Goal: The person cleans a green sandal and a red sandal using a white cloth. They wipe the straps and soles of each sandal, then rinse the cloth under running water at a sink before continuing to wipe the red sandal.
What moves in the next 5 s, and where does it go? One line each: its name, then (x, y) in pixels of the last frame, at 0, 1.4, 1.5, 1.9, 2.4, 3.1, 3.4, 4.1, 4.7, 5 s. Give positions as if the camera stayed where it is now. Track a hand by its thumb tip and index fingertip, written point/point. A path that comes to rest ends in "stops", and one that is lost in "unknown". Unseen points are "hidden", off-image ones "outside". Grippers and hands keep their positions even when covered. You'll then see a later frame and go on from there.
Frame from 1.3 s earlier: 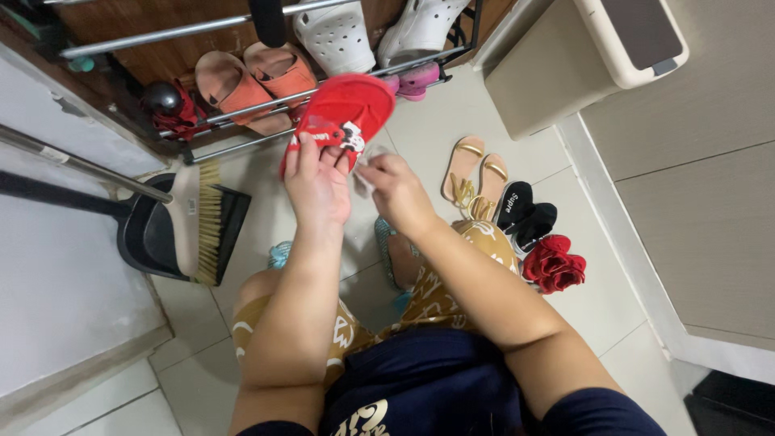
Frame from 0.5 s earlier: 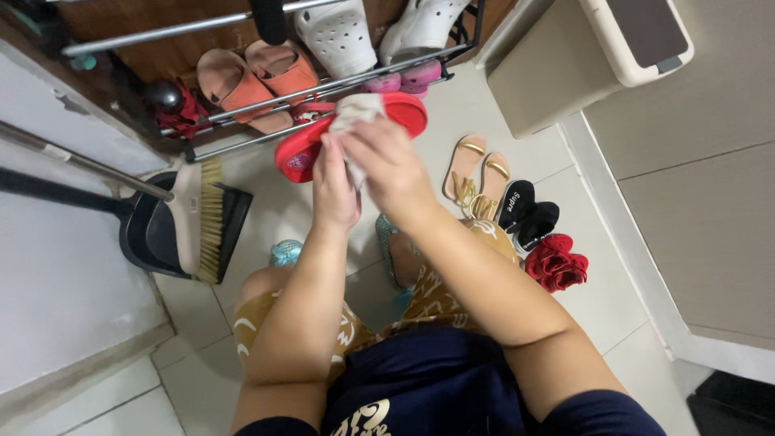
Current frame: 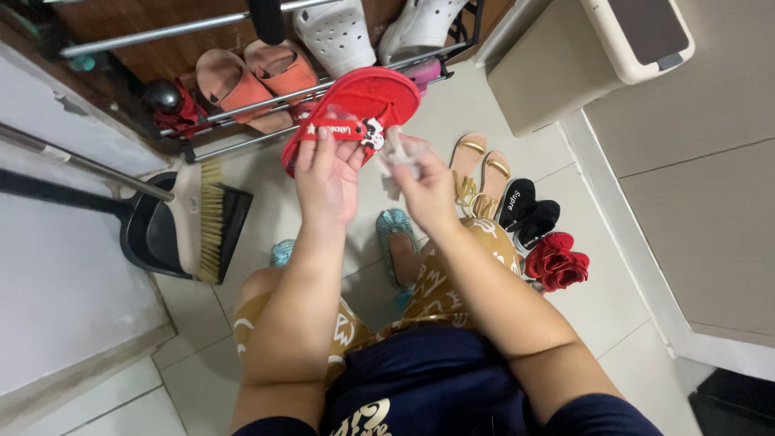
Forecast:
red flip-flop sandal: (354, 116) (353, 134) (368, 148) (361, 140) (362, 140) (368, 146) (358, 131) (365, 164) (376, 140) (369, 145)
white cloth: (398, 154) (380, 108) (394, 108) (404, 118) (393, 122) (404, 127) (402, 151) (448, 108) (413, 126) (438, 99)
left hand: (322, 131)/(331, 116) (387, 159)/(374, 152) (382, 157)/(371, 148) (369, 150)/(360, 143) (371, 150)/(366, 145) (372, 150)/(368, 147) (354, 136)/(350, 132) (361, 150)/(360, 122) (369, 151)/(372, 134) (359, 148)/(362, 133)
right hand: (395, 165)/(394, 144) (400, 134)/(383, 109) (400, 129)/(388, 105) (409, 144)/(404, 122) (408, 143)/(389, 122) (408, 158)/(387, 141) (405, 174)/(405, 144) (446, 131)/(433, 107) (411, 166)/(392, 145) (433, 140)/(415, 116)

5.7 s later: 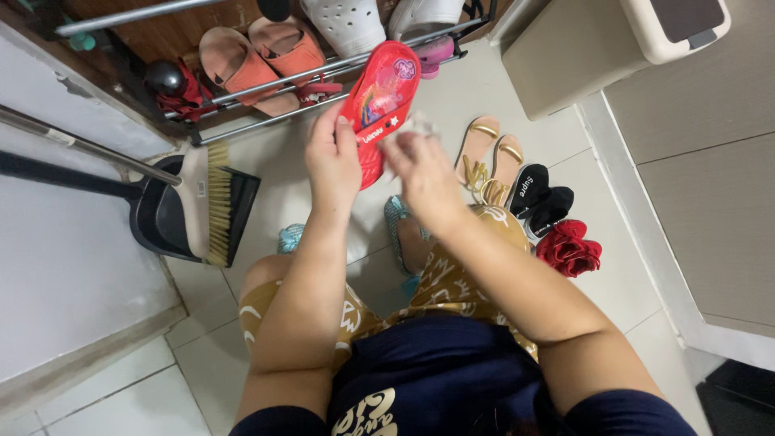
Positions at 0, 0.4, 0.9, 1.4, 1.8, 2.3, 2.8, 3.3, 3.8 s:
red flip-flop sandal: (378, 109) (370, 94) (354, 82) (345, 83) (348, 82) (363, 93) (373, 102) (375, 97) (399, 116)
white cloth: (414, 127) (415, 128) (407, 132) (406, 126) (391, 148) (402, 119) (412, 122) (409, 134) (439, 85)
left hand: (342, 121)/(346, 104) (335, 117)/(336, 97) (326, 117)/(320, 97) (325, 121)/(317, 99) (327, 121)/(318, 100) (335, 118)/(331, 96) (335, 118)/(336, 96) (337, 121)/(337, 94) (362, 135)/(368, 108)
right hand: (404, 172)/(385, 144) (405, 176)/(385, 145) (403, 172)/(380, 141) (404, 165)/(386, 131) (387, 176)/(370, 141) (414, 152)/(389, 120) (425, 140)/(407, 108) (422, 158)/(408, 124) (446, 125)/(427, 84)

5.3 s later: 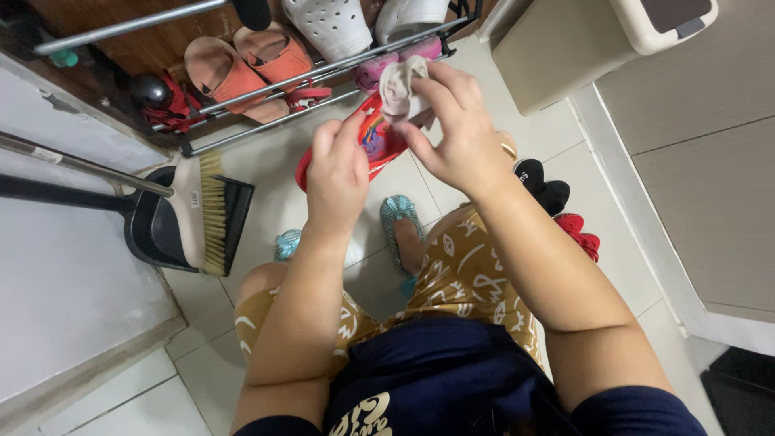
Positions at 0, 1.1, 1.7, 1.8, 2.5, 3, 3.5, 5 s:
red flip-flop sandal: (367, 139) (412, 124) (414, 103) (417, 94) (403, 133) (366, 129) (371, 103) (438, 200)
white cloth: (402, 87) (520, 158) (578, 156) (546, 156) (549, 169) (572, 140) (569, 190) (476, 216)
left hand: (356, 145)/(360, 116) (493, 169)/(487, 136) (501, 171)/(504, 134) (504, 176)/(513, 138) (497, 155)/(490, 132) (502, 199)/(510, 193) (470, 175)/(468, 152) (310, 151)/(303, 143)
right hand: (417, 122)/(418, 85) (522, 156)/(534, 138) (588, 173)/(613, 146) (565, 178)/(578, 150) (547, 207)/(558, 177) (567, 188)/(581, 160) (569, 205)/(572, 170) (483, 215)/(486, 210)

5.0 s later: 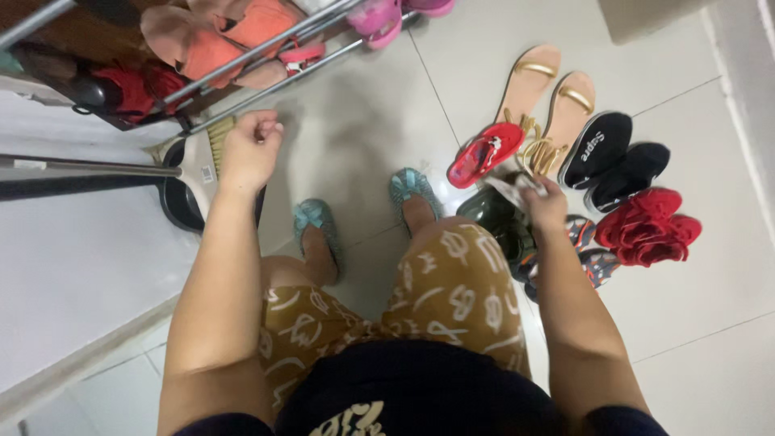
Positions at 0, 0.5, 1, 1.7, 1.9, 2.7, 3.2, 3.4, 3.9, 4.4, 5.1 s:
red flip-flop sandal: (300, 56) (301, 59) (302, 64) (346, 111) (391, 92) outside outside outside hidden hidden hidden
white cloth: (516, 189) (496, 148) (480, 154) (393, 200) (415, 170) (760, 145) hidden hidden hidden hidden hidden
left hand: (284, 132)/(280, 121) (303, 93)/(286, 70) (289, 80)/(286, 70) (298, 89)/(284, 78) (358, 41)/(348, 17) outside outside outside unknown
right hand: (523, 189)/(531, 180) (505, 150)/(508, 136) (490, 153)/(494, 138) (399, 184)/(403, 128) (397, 135)/(418, 104) outside unknown

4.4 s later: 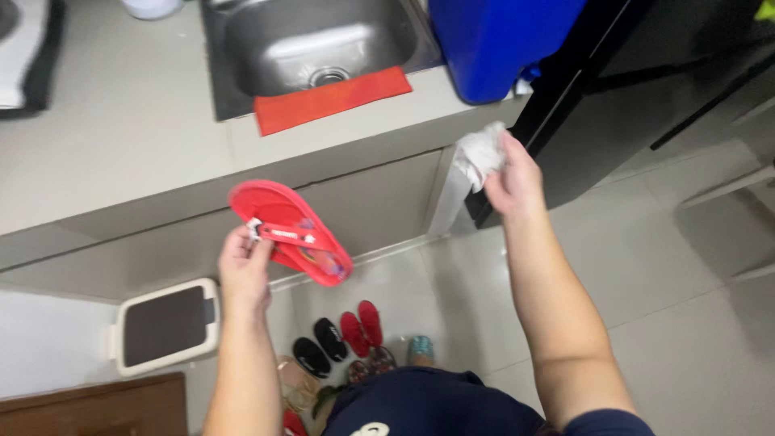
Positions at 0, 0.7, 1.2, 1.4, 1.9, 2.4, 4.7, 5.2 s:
red flip-flop sandal: (291, 231) outside outside stops
white cloth: (481, 154) outside outside outside outside outside hidden hidden
left hand: (263, 236)/(258, 225) outside outside stops
right hand: (505, 133)/(490, 125) outside outside outside outside outside unknown

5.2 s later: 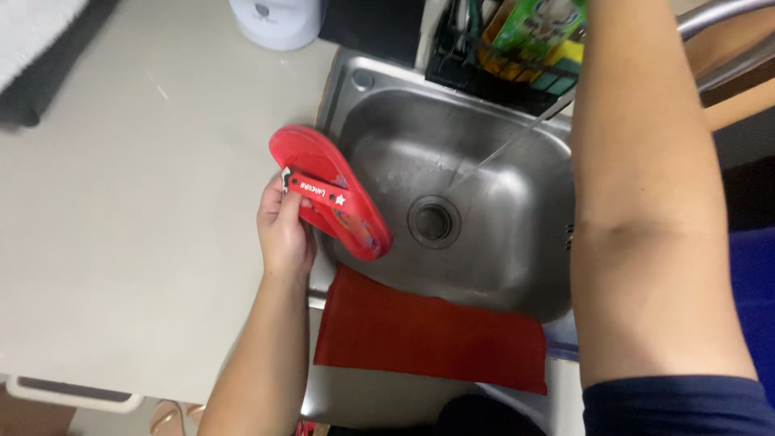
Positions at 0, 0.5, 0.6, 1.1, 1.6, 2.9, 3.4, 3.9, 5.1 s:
white cloth: hidden (531, 34) (492, 104) (466, 167) (436, 184) (458, 195) (472, 189) (453, 184) (472, 173)

